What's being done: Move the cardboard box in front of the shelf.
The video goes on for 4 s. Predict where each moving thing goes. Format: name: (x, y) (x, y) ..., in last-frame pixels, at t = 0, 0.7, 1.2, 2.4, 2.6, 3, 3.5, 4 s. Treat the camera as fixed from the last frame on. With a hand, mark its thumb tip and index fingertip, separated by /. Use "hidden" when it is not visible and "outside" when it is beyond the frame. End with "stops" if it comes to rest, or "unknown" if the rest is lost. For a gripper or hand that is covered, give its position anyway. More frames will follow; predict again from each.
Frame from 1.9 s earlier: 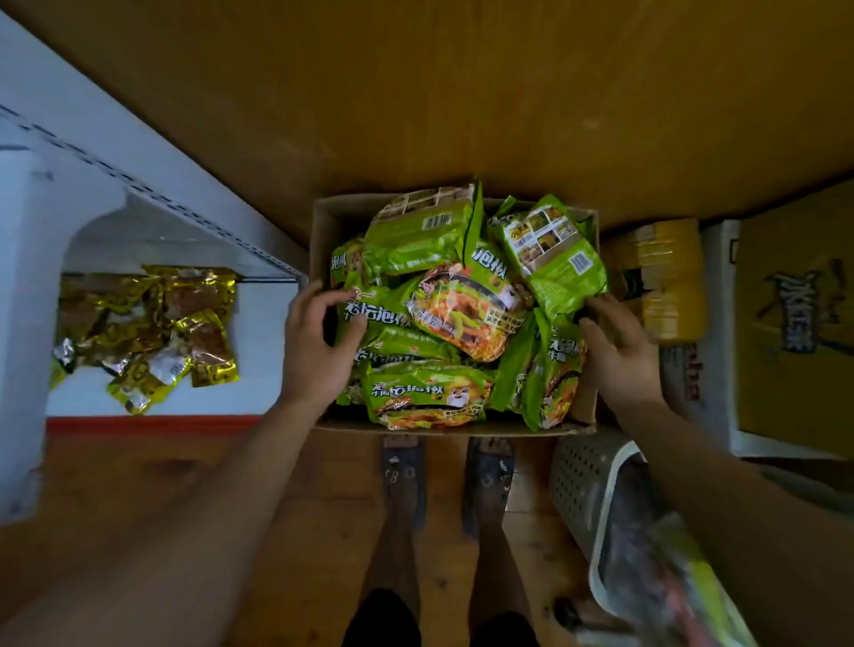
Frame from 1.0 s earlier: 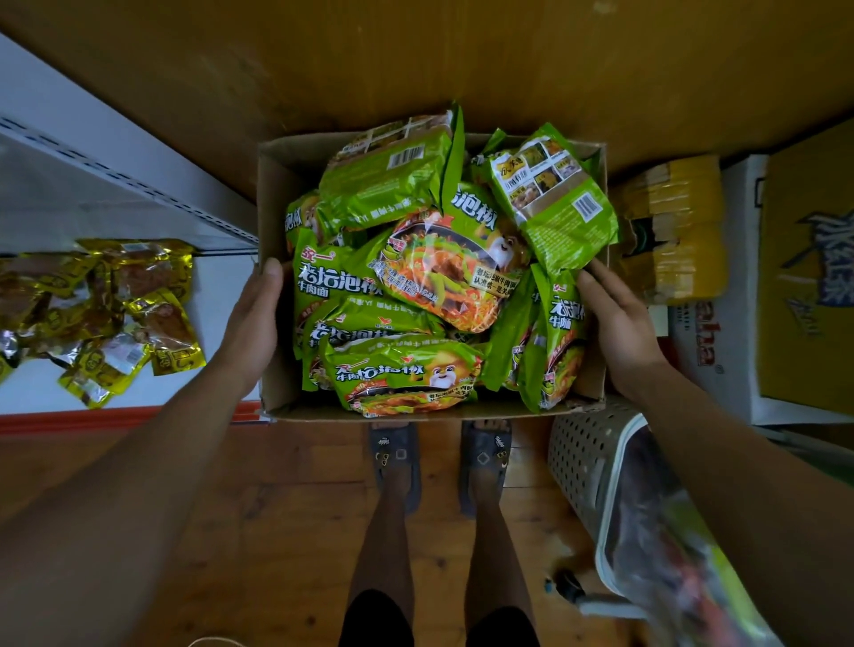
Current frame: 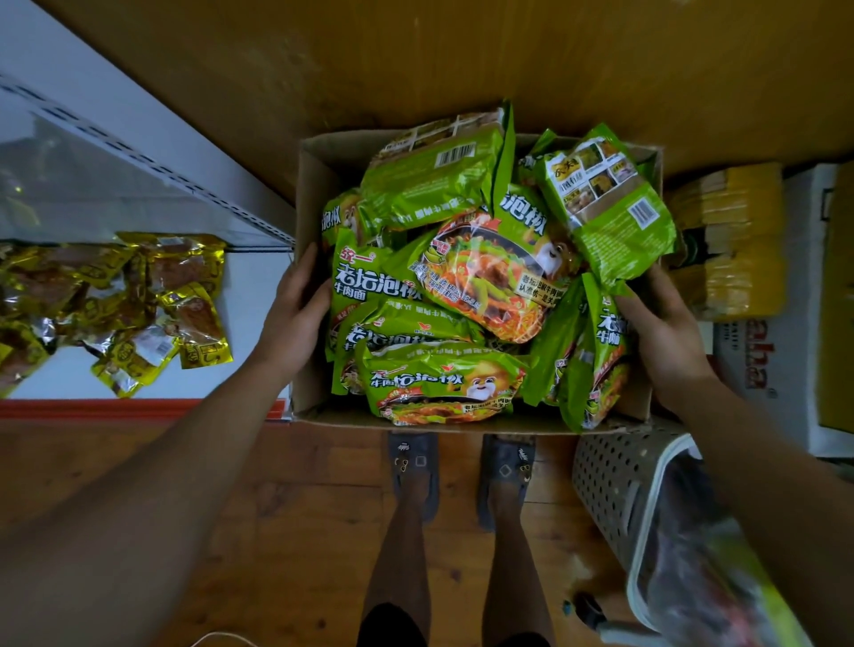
open cardboard box: (475, 283) (472, 283) (472, 285) (399, 605) outside outside outside outside
left hand: (333, 282)/(313, 247) (340, 273)/(338, 242) (339, 274)/(328, 239) outside/(139, 448) outside unknown
right hand: (615, 289)/(630, 246) (615, 282)/(612, 262) (611, 286)/(611, 250) (680, 584)/(708, 476) outside/(684, 611) unknown

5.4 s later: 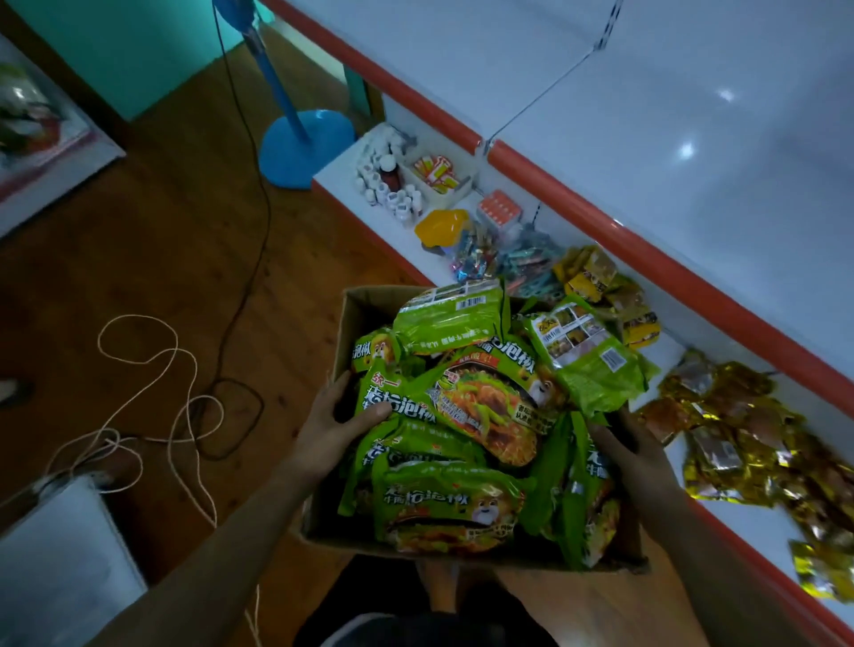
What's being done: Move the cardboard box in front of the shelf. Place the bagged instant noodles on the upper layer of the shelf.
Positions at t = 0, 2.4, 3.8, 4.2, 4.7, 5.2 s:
open cardboard box: (475, 431) (451, 373) (432, 389) (432, 389) (432, 389) hidden
green instant noodle bag: (452, 317) (452, 317) (397, 244) (155, 24) outside hidden
green instant noodle bag: (586, 352) (586, 352) (467, 286) (294, 104) outside outside
left hand: (394, 398)/(363, 367) (418, 343)/(410, 314) (400, 267)/(406, 255) (239, 102)/(253, 94) outside outside
right hand: (587, 419)/(603, 397) (488, 415)/(533, 421) (466, 309)/(481, 299) (308, 124)/(308, 124) outside unknown

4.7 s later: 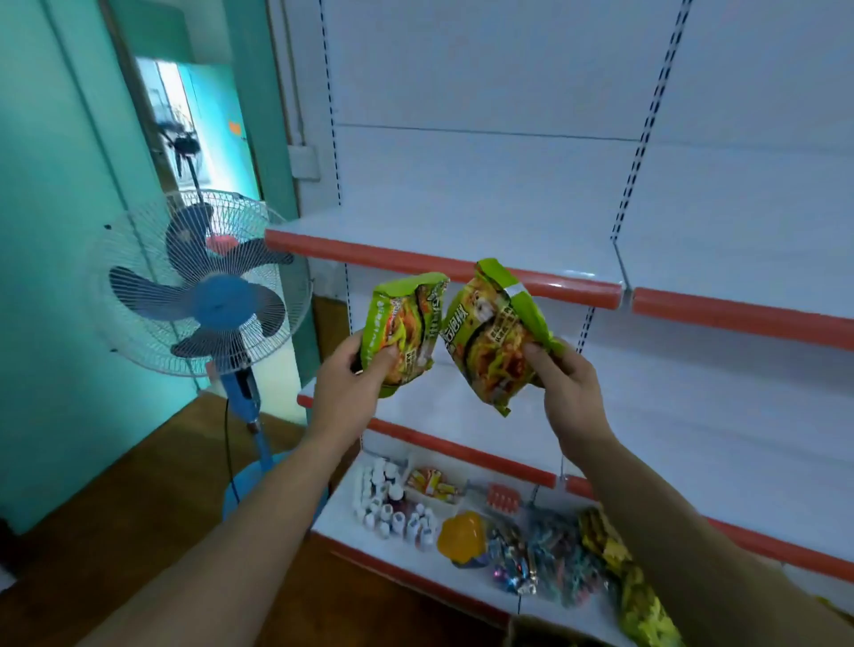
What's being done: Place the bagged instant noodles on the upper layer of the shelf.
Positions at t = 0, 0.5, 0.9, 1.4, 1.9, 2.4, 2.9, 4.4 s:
green instant noodle bag: (403, 328) (375, 183) (366, 177) (372, 180) (373, 183) (361, 177) stops
green instant noodle bag: (496, 334) (462, 178) (426, 175) (413, 179) (408, 177) (407, 179) (396, 165) (399, 170)
left hand: (392, 346)/(395, 332) (361, 188)/(362, 179) (352, 177)/(350, 173) (356, 182)/(358, 178) (357, 165)/(358, 173) (351, 185)/(343, 165) (339, 173)/(342, 165) (347, 174)/(333, 163)
right hand: (523, 342)/(515, 342) (493, 174)/(480, 171) (453, 162)/(443, 163) (441, 161)/(431, 170) (422, 182)/(432, 172) (421, 176)/(447, 171) (420, 155)/(439, 158) (434, 191)/(459, 190)

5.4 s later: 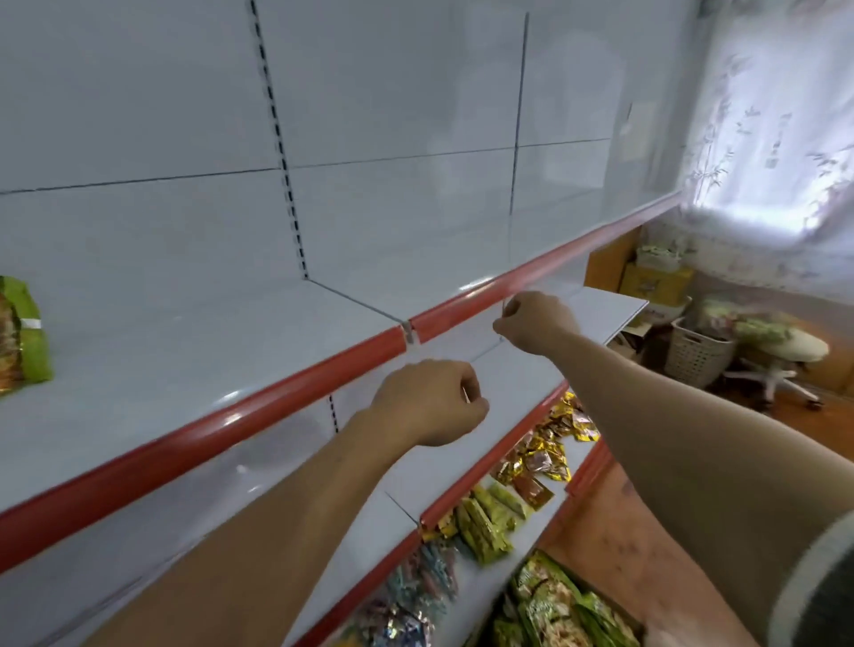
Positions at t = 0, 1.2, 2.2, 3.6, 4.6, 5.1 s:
green instant noodle bag: hidden outside outside (241, 332) outside outside
green instant noodle bag: hidden (614, 611) (606, 613) (446, 256) outside outside
left hand: (490, 394)/(480, 395) outside outside/(567, 642) (239, 249)/(221, 262) outside outside
right hand: (498, 321)/(506, 323) outside/(620, 641) (620, 618)/(619, 621) (418, 201)/(429, 212) outside outside

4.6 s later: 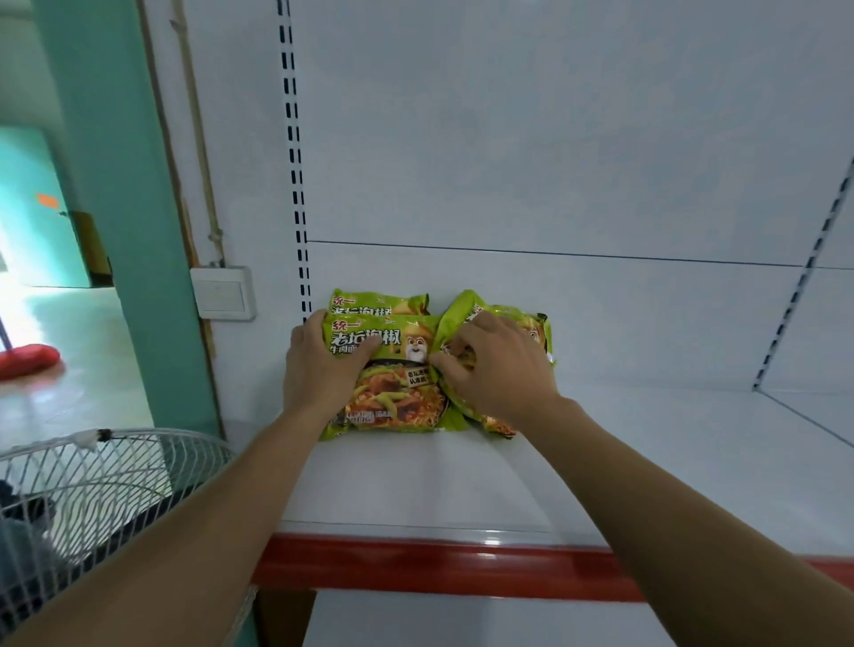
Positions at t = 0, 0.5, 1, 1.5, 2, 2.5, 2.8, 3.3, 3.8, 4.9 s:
green instant noodle bag: (387, 374) (388, 374) (393, 375) (369, 372) stops
green instant noodle bag: (488, 364) (495, 371) (514, 369) (522, 352) stops
left hand: (378, 332)/(326, 309) (376, 328)/(323, 304) (385, 335)/(344, 303) (560, 380)/(546, 391) outside outside outside outside outside outside
right hand: (429, 351)/(453, 348) (487, 371)/(523, 321) (521, 363)/(531, 319) (597, 364)/(605, 343) outside outside outside outside outside outside

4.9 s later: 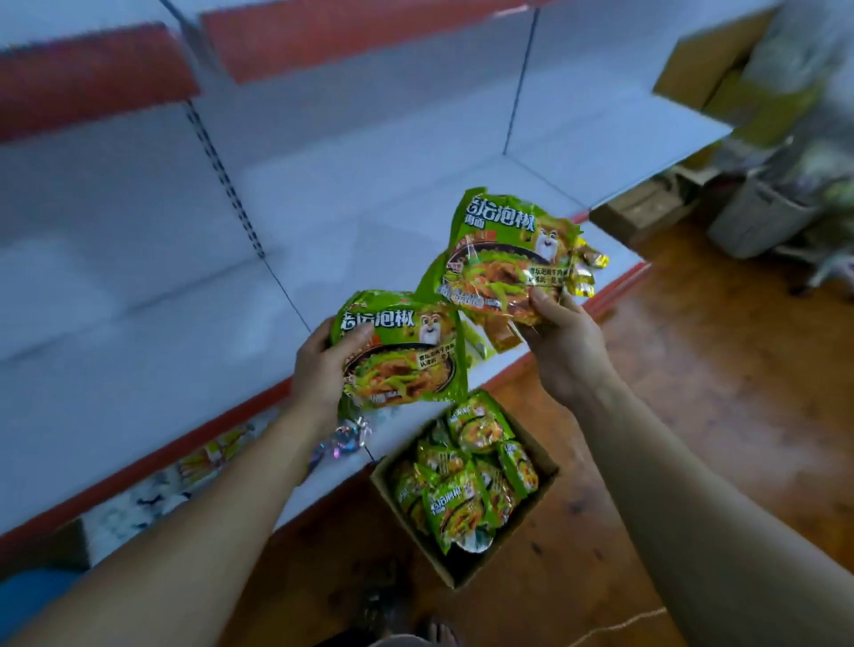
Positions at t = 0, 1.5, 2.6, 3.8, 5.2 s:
green instant noodle bag: (456, 507) hidden hidden hidden (457, 483)
green instant noodle bag: (518, 467) hidden hidden hidden (510, 448)
right hand: (527, 298)/(532, 288) outside outside outside/(166, 12) (505, 459)/(514, 456)

